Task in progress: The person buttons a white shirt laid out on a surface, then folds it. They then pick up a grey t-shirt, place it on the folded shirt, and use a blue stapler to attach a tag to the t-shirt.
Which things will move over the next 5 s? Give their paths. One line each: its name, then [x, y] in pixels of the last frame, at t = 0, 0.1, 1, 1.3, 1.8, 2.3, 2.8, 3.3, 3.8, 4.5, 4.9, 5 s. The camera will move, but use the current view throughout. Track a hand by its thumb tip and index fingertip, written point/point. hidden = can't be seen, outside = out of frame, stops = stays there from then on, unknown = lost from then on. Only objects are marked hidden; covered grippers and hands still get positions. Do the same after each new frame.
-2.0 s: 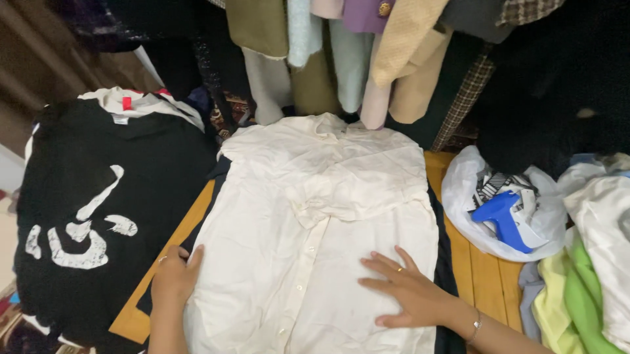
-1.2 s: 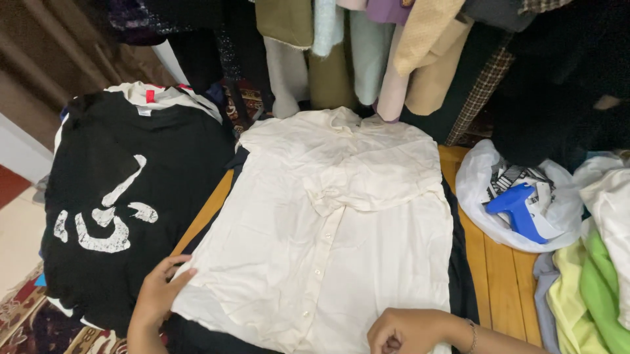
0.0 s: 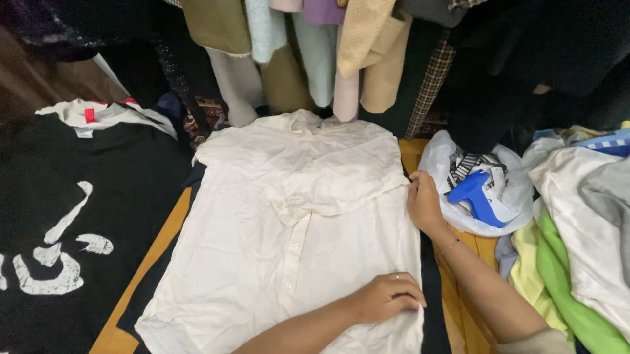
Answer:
grey printed t-shirt: [612, 202] [612, 202] [612, 202] [612, 202] [612, 202] outside outside outside outside [613, 304] [501, 282] [476, 270]
left hand: [420, 302]/[424, 304] [422, 306]/[425, 306] [623, 262]/outside outside [629, 181]/[629, 149] outside outside [619, 212]/[622, 207] [503, 233]/[500, 224] [414, 217]/[416, 213] [341, 189]/[345, 190] [328, 182]/[334, 182]
right hand: [412, 184]/[411, 178] [414, 188]/[411, 178] outside outside outside outside outside outside outside [531, 197]/[533, 199] [460, 186]/[460, 187] [447, 185]/[447, 185]

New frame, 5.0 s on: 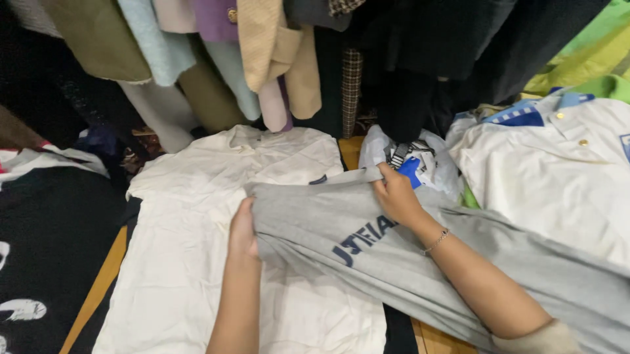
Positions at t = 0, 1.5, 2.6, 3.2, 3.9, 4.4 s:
grey printed t-shirt: [408, 254] [368, 259] [360, 268] stops
left hand: [263, 194]/[272, 193] [245, 205]/[247, 206] [315, 215]/[313, 212] [306, 209]/[309, 206] [298, 214]/[312, 205] [298, 214]/[313, 204]
right hand: [376, 177]/[377, 177] [387, 172]/[382, 168] [330, 227]/[326, 226] [330, 225]/[327, 225] [312, 217]/[310, 216] [312, 222]/[312, 222]

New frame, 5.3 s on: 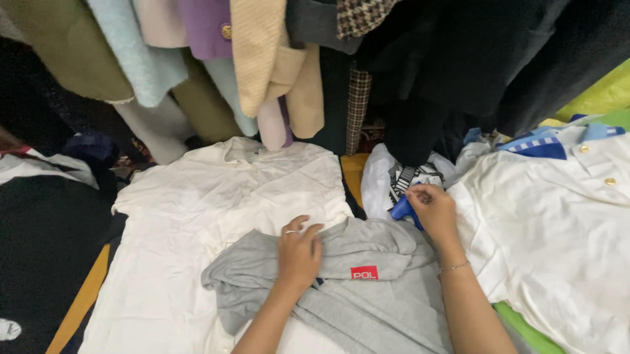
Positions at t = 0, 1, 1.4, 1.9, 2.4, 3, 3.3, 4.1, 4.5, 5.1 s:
blue tagging gun: [404, 208] [429, 188] [426, 191] [443, 183] [447, 184] [444, 185] [440, 182] [434, 181] [422, 188] [369, 237]
black-and-white striped tag: hidden hidden hidden hidden hidden [372, 190] [378, 189] [391, 197] [390, 205] [346, 229]
left hand: [315, 238]/[321, 227] [389, 209]/[394, 183] [387, 213]/[382, 195] [391, 202]/[387, 192] [401, 193]/[401, 188] [378, 180]/[365, 169] [385, 182]/[376, 174] [392, 176]/[391, 169] [385, 177]/[386, 172] [314, 224]/[315, 220]
right hand: [405, 195]/[408, 192] [412, 213]/[421, 201] [411, 220]/[424, 195] [423, 197]/[436, 188] [426, 192]/[436, 185] [409, 200]/[413, 191] [403, 199]/[405, 192] [398, 194]/[401, 187] [393, 194]/[393, 186] [349, 211]/[343, 213]

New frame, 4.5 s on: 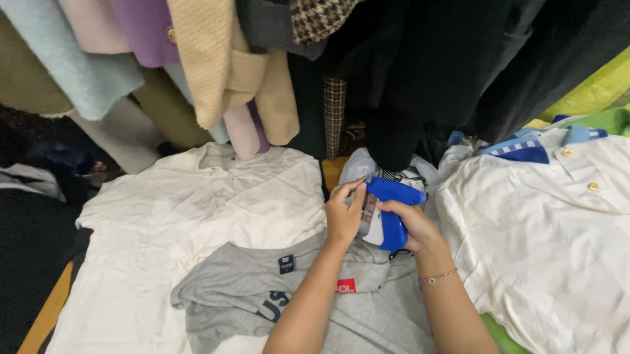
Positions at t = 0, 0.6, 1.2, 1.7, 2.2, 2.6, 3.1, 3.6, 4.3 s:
grey printed t-shirt: [340, 305] [340, 305] [330, 316] [327, 315] [330, 316] [329, 318] [329, 319] stops
blue tagging gun: [391, 206] [340, 239] [331, 252] [334, 254] [335, 261] [336, 267] stops
black-and-white striped tag: [368, 213] [315, 246] [312, 262] [316, 261] [315, 271] [314, 276] stops
left hand: [362, 185]/[363, 179] [288, 236]/[290, 231] [282, 260]/[288, 251] [275, 254]/[283, 250] [291, 265]/[291, 253] [293, 267]/[293, 249] stops
right hand: [371, 203]/[373, 193] [318, 228]/[313, 228] [318, 250]/[305, 245] [323, 252]/[308, 246] [321, 262]/[311, 257] [317, 271]/[312, 266] [317, 275]/[310, 266] [315, 274]/[313, 263] [320, 277]/[319, 265]

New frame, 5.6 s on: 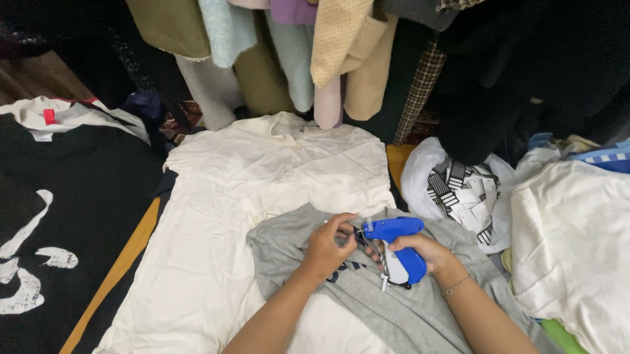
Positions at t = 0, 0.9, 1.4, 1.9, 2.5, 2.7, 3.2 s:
left hand: [352, 237]/[354, 216] [354, 234]/[349, 234] [351, 233]/[351, 232] [353, 236]/[354, 232] stops
right hand: [384, 247]/[371, 242] [383, 248]/[371, 241] [381, 239]/[378, 237] [382, 241]/[374, 246] [380, 246]/[373, 253] [379, 246]/[375, 253] [373, 248]/[379, 255]

